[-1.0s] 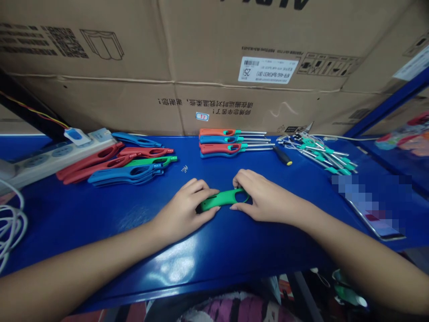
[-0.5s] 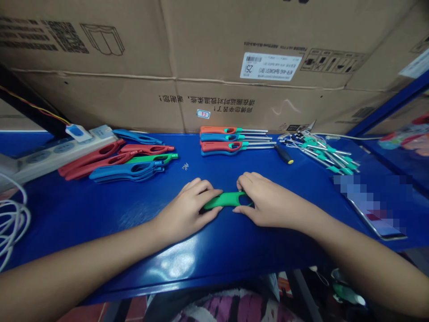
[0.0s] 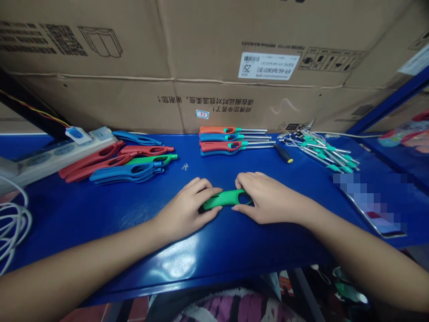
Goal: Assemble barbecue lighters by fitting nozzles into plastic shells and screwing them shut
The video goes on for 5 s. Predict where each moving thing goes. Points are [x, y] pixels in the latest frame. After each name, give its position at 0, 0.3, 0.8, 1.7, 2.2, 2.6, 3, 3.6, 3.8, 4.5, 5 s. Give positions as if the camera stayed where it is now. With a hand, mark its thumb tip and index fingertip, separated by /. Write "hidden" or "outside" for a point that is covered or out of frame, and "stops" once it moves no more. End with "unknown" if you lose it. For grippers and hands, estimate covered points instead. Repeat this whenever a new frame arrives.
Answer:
green plastic shell cover half: [227, 198] [226, 189] [219, 186] [219, 184] [218, 181] [219, 182] [224, 180] stops
green plastic shell base half: hidden [227, 200] [234, 210] [224, 201] [226, 203] [228, 200] stops
left hand: [219, 207]/[225, 193] [219, 205]/[223, 184] [211, 193]/[213, 172] [211, 194]/[218, 192] [220, 216]/[227, 194] [216, 210]/[224, 197] stops
right hand: [234, 208]/[239, 195] [235, 196]/[238, 186] [237, 199]/[255, 201] [241, 195]/[240, 192] [242, 193]/[239, 190] [242, 189]/[241, 187] [312, 151]/[313, 145] [314, 142]/[315, 141] [317, 138]/[317, 134] [314, 148]/[312, 140] [295, 151]/[301, 149]

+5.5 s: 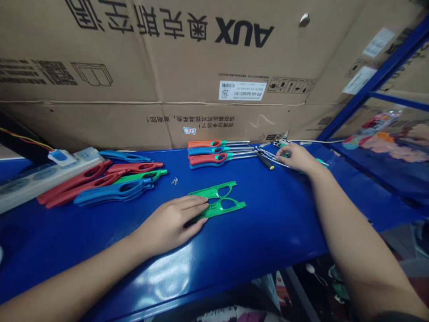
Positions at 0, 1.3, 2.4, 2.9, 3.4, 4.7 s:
green plastic shell base half: [218, 207] [218, 207] [218, 207] [218, 207] [218, 207] [194, 217]
metal nozzle with teal collar and wires: hidden [283, 150] [216, 203] [218, 203] [222, 210] [223, 216]
left hand: [205, 220]/[213, 208] [203, 219]/[211, 207] [190, 207]/[191, 198] [188, 211]/[193, 206] [190, 215]/[196, 211] [194, 216]/[198, 213]
right hand: [277, 157]/[277, 158] [278, 146]/[277, 145] [219, 207]/[212, 207] [220, 208]/[220, 206] [224, 216]/[222, 212] [227, 217]/[233, 221]

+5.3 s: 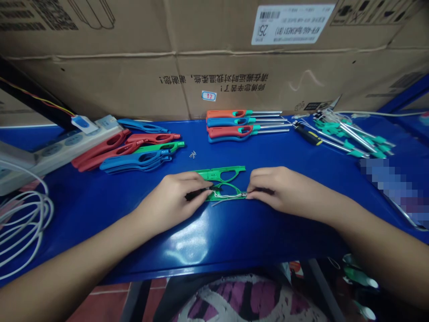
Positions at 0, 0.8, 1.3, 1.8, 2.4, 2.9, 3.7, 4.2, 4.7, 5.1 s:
green plastic shell base half: [216, 194] [216, 195] [218, 196] [221, 195] [218, 192] [219, 192] [219, 189] [218, 189] [224, 189] [224, 190]
metal nozzle with teal collar and wires: [246, 194] [254, 189] [260, 189] [261, 186] [258, 187] [261, 185] [261, 184] [260, 187] [269, 187] [269, 187]
left hand: [211, 193]/[217, 189] [209, 204]/[216, 192] [218, 205]/[226, 187] [217, 205]/[227, 194] [210, 205]/[227, 199] [208, 206]/[226, 198] [209, 202]/[226, 195] stops
right hand: [248, 196]/[252, 199] [251, 194]/[250, 191] [233, 191]/[235, 194] [241, 198]/[238, 199] [255, 195]/[245, 195] [253, 189]/[250, 186] [250, 189]/[246, 185] [253, 190]/[246, 194] [279, 143]/[270, 143] [329, 127]/[328, 122]

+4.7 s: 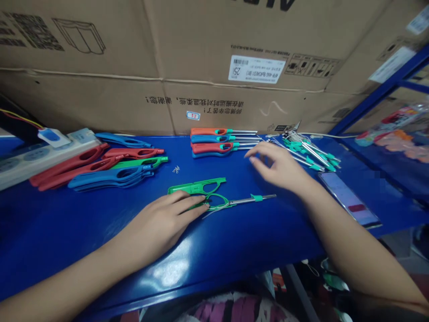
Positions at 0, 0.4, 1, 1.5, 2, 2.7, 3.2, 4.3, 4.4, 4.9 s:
green plastic shell base half: [206, 204] [206, 204] [204, 205] [203, 207] [201, 210] [199, 211] [200, 211] stops
small teal plastic trigger: hidden hidden [265, 154] [241, 171] [213, 201] [210, 204] [210, 206] stops
left hand: [192, 217]/[211, 208] [190, 217]/[209, 208] [192, 218]/[208, 210] [198, 215]/[206, 200] [201, 217]/[207, 204] [201, 217]/[207, 205] [201, 217]/[206, 205] [201, 218]/[210, 201] stops
right hand: [254, 160]/[247, 159] [295, 146]/[294, 141] [262, 150]/[265, 151] [245, 176]/[248, 177] [222, 201]/[219, 204] [220, 205]/[218, 210] [222, 207]/[219, 209] [223, 209]/[220, 209] [222, 211]/[220, 210] [217, 213]/[211, 196]

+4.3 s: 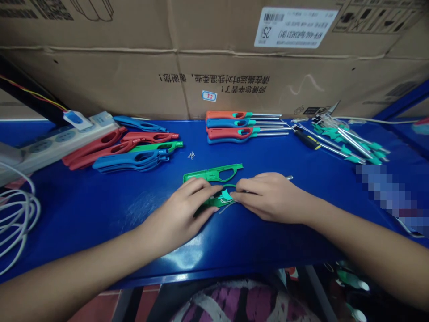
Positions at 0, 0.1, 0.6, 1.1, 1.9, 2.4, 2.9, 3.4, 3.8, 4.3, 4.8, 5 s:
green plastic shell base half: [217, 200] [217, 200] [219, 201] [218, 203] [221, 200] [223, 193] [221, 193] [224, 193] [225, 196] [221, 199] stops
metal nozzle with teal collar and wires: [289, 178] [289, 178] [289, 178] [289, 178] [256, 193] [260, 187] [260, 188] [269, 187] stops
left hand: [217, 206]/[227, 190] [216, 206]/[227, 190] [216, 208]/[229, 189] [219, 201]/[225, 199] [216, 200]/[228, 187] [212, 205]/[229, 198] [209, 205]/[228, 200] [207, 206]/[229, 197] [208, 207]/[228, 195] stops
right hand: [240, 199]/[236, 199] [240, 201]/[236, 199] [234, 203]/[228, 185] [232, 208]/[224, 192] [252, 196]/[255, 198] [254, 193]/[259, 191] [254, 191]/[256, 185] [323, 137]/[326, 130] [327, 137]/[330, 133] [317, 127]/[317, 128] [334, 132]/[336, 124] [335, 135]/[338, 130]

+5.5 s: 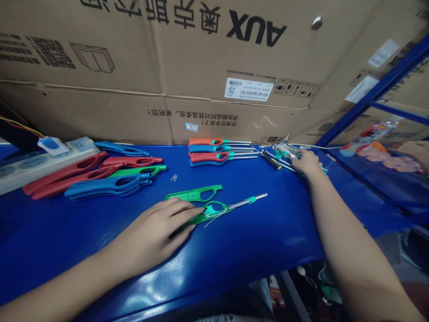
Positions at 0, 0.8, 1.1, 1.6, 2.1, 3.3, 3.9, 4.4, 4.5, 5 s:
small clear gas tank: hidden [291, 150] [233, 175] [194, 200] [195, 211] [197, 219] stops
left hand: [190, 226]/[206, 214] [191, 225]/[207, 213] [199, 220]/[208, 198] [199, 210]/[201, 207] [197, 214]/[201, 218] [198, 221]/[208, 217] [197, 218]/[205, 214] stops
right hand: [291, 159]/[293, 156] [285, 152]/[286, 150] [232, 174]/[237, 171] [213, 222]/[206, 215] [215, 210]/[216, 212] [215, 223]/[217, 224] [214, 215]/[216, 217] stops

